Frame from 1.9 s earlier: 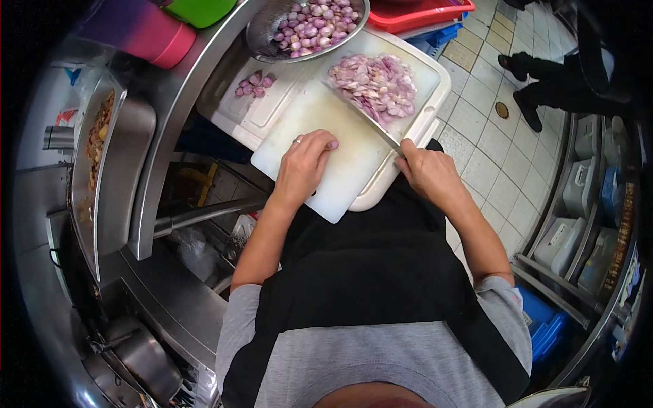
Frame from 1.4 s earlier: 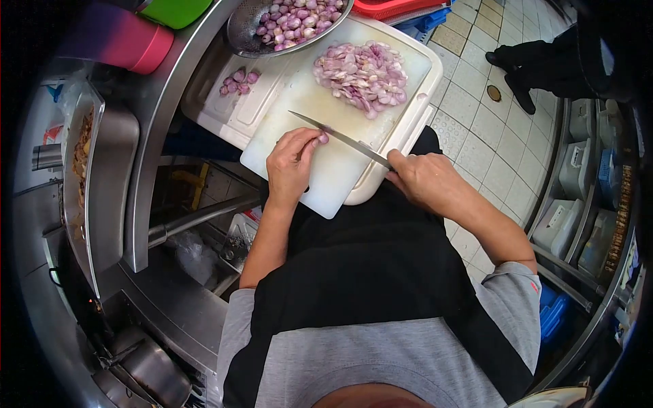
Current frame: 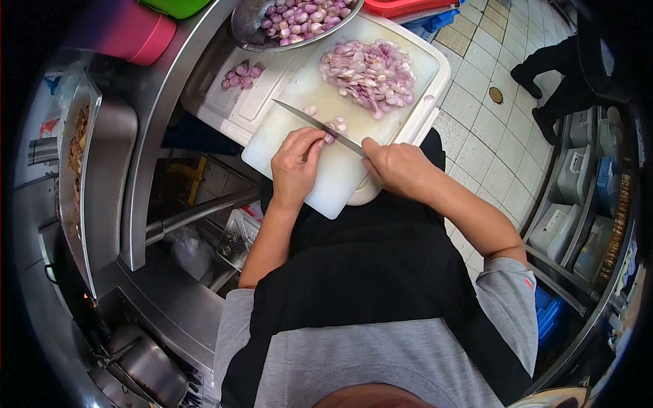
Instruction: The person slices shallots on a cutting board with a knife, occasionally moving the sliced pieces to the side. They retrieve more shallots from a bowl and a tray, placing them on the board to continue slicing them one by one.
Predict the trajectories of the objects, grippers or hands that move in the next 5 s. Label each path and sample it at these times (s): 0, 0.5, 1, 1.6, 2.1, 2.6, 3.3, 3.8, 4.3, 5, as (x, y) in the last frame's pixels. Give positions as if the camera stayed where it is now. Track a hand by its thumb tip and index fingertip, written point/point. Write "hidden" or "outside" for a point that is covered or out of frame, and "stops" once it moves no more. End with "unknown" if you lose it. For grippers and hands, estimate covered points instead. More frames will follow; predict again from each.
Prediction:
kitchen knife: (337, 135) (338, 138) (344, 141) (342, 140) (339, 142) (360, 134) (358, 150) (357, 149) (350, 145) (342, 142)
right hand: (369, 165)/(378, 155) (369, 168)/(380, 157) (382, 176)/(393, 166) (376, 172)/(388, 161) (369, 172)/(380, 161) (390, 165)/(401, 156) (393, 184)/(405, 175) (392, 184)/(404, 173) (384, 178)/(397, 168) (370, 171)/(381, 161)

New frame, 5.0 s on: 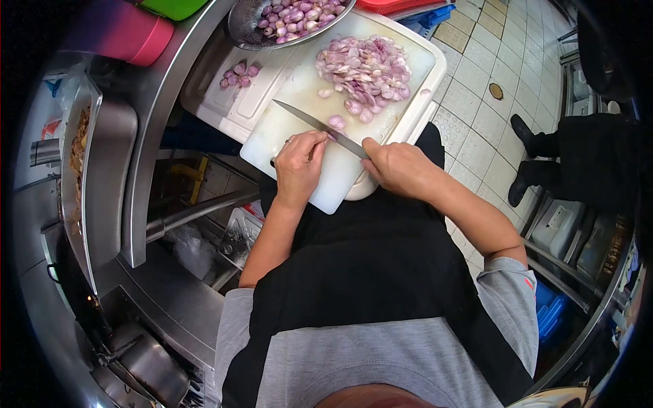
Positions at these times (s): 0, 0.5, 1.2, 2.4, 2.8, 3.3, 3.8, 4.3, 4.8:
kitchen knife: (338, 137) (361, 148) (368, 151) (359, 157) (356, 146) (355, 144) (352, 148) (369, 152) (354, 133)
left hand: (324, 142)/(323, 137) (327, 140)/(326, 134) (329, 153)/(330, 141) (329, 154)/(331, 146) (329, 154)/(331, 146) (328, 154)/(331, 146) (329, 154)/(331, 146) (323, 140)/(322, 134) (271, 83)/(272, 77)
right hand: (367, 165)/(378, 154) (392, 177)/(404, 166) (392, 176)/(398, 188) (379, 181)/(383, 194) (376, 174)/(382, 187) (375, 172)/(382, 185) (373, 175)/(382, 186) (401, 178)/(411, 178) (390, 169)/(407, 160)

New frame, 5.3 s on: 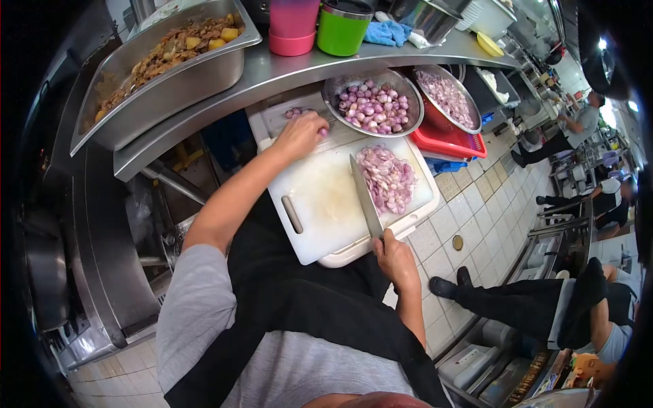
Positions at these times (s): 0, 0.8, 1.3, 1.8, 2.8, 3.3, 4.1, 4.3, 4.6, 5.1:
kitchen knife: (368, 207) (366, 211) (358, 224) (356, 223) (346, 209) (344, 208) (351, 216) (349, 215) stops
peeled purple shallot: (322, 132) (336, 197) (333, 202) (336, 206) stops
left hand: (320, 139)/(322, 135) (329, 209)/(335, 199) (327, 203)/(331, 197) (332, 205)/(337, 199) (330, 207)/(336, 200) stops
right hand: (375, 241)/(385, 242) (371, 246)/(382, 248) (365, 257)/(376, 260) (368, 258)/(381, 259) (356, 241)/(367, 242) (354, 240)/(364, 238) (364, 251)/(375, 251) (359, 250)/(371, 249) (361, 247)/(372, 247) (357, 244)/(369, 244)

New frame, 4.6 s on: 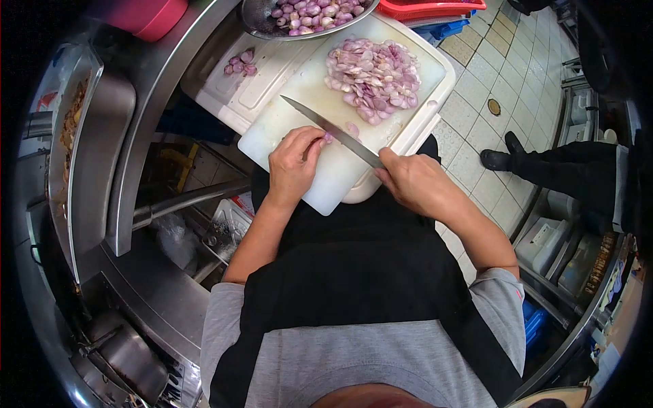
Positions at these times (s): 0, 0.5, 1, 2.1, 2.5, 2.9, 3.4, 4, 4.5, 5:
kitchen knife: (345, 140) (342, 139) (335, 138) (353, 136) (351, 147) (350, 146) (359, 153) (356, 153) (350, 149) (357, 156)
left hand: (320, 141)/(320, 132) (321, 142)/(320, 135) (321, 141)/(319, 134) (328, 143)/(324, 136) (331, 150)/(332, 138) stops
right hand: (377, 174)/(392, 167) (372, 171)/(386, 165) (365, 168)/(380, 162) (386, 170)/(399, 163) (381, 179)/(395, 174) (379, 179)/(393, 174) (393, 190)/(408, 184) (389, 189)/(403, 184) (381, 184)/(394, 178) (389, 197)/(405, 192)

